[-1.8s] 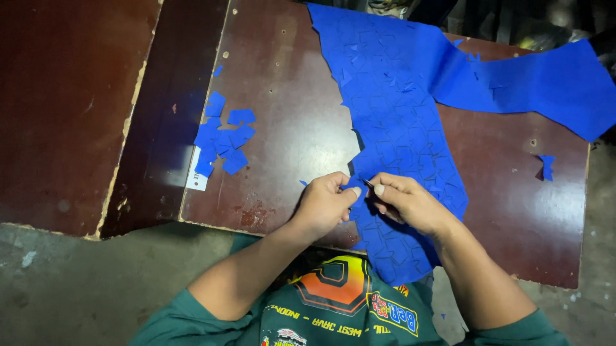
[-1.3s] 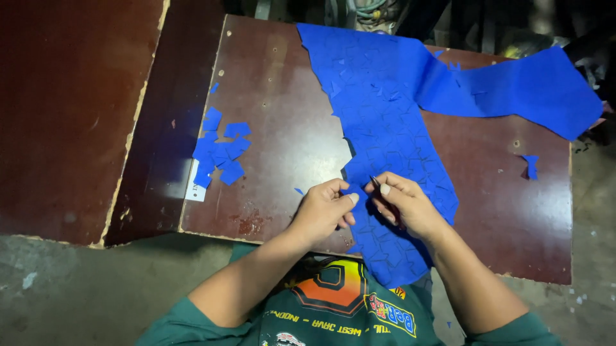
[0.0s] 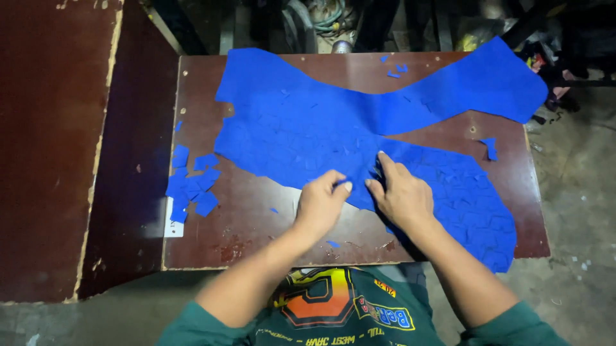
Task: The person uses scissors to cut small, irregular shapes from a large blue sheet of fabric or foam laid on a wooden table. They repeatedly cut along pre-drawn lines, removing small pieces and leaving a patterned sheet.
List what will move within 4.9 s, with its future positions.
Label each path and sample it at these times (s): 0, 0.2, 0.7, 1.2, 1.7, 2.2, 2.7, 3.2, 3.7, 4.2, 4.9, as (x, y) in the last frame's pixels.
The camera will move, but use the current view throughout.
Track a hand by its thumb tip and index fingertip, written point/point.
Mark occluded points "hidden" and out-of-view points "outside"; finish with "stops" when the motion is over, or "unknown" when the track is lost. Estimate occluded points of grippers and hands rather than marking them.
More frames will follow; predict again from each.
small dark snip scissors: (382, 177) (379, 184) (379, 174) (378, 166) (365, 200) (361, 195) (360, 194) (360, 193) (361, 192) (363, 191) (374, 174)
left hand: (348, 186)/(348, 183) (340, 175)/(345, 161) (344, 185)/(353, 165) (352, 177)/(350, 177) (340, 171)/(342, 173) (339, 176)/(343, 170) (343, 179)/(346, 171) (344, 179)/(347, 173) (344, 181)/(348, 175) (345, 183)/(348, 177) (348, 200)/(356, 157)
right hand: (371, 181)/(380, 156) (369, 192)/(374, 165) (361, 180)/(366, 162) (361, 171)/(365, 157) (364, 190)/(350, 188) (359, 185)/(347, 188) (359, 185)/(349, 191) (359, 185)/(350, 192) (360, 185)/(350, 192) (363, 187)/(355, 196) (355, 180)/(360, 167)

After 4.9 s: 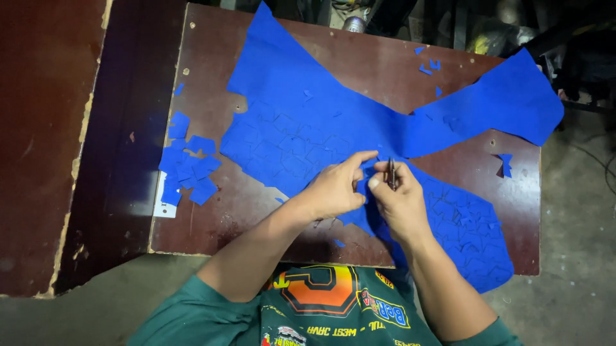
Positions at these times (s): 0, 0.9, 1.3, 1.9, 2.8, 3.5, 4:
small dark snip scissors: (392, 176) (373, 197) stops
left hand: (361, 200)/(376, 156) (360, 174)/(363, 178) (361, 174)/(364, 178) (361, 177)/(363, 180) (359, 170)/(360, 165) (361, 176)/(362, 175) (361, 176)/(363, 179)
right hand: (370, 180)/(377, 166) (374, 190)/(360, 193) stops

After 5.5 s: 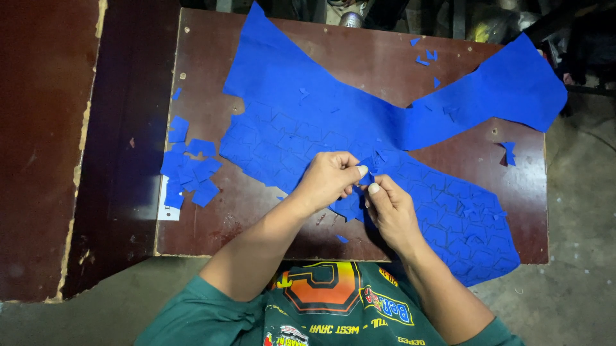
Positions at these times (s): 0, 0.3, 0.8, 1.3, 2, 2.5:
left hand: (361, 172)/(362, 178) (355, 168)/(359, 170) (362, 177)/(367, 169) (356, 164)/(356, 162) (363, 169)/(366, 165) (363, 170)/(366, 166)
right hand: (374, 186)/(363, 190) (376, 186)/(364, 188) (368, 190)/(368, 191) (384, 185)/(368, 178) (375, 183)/(360, 185) (374, 184)/(360, 187)

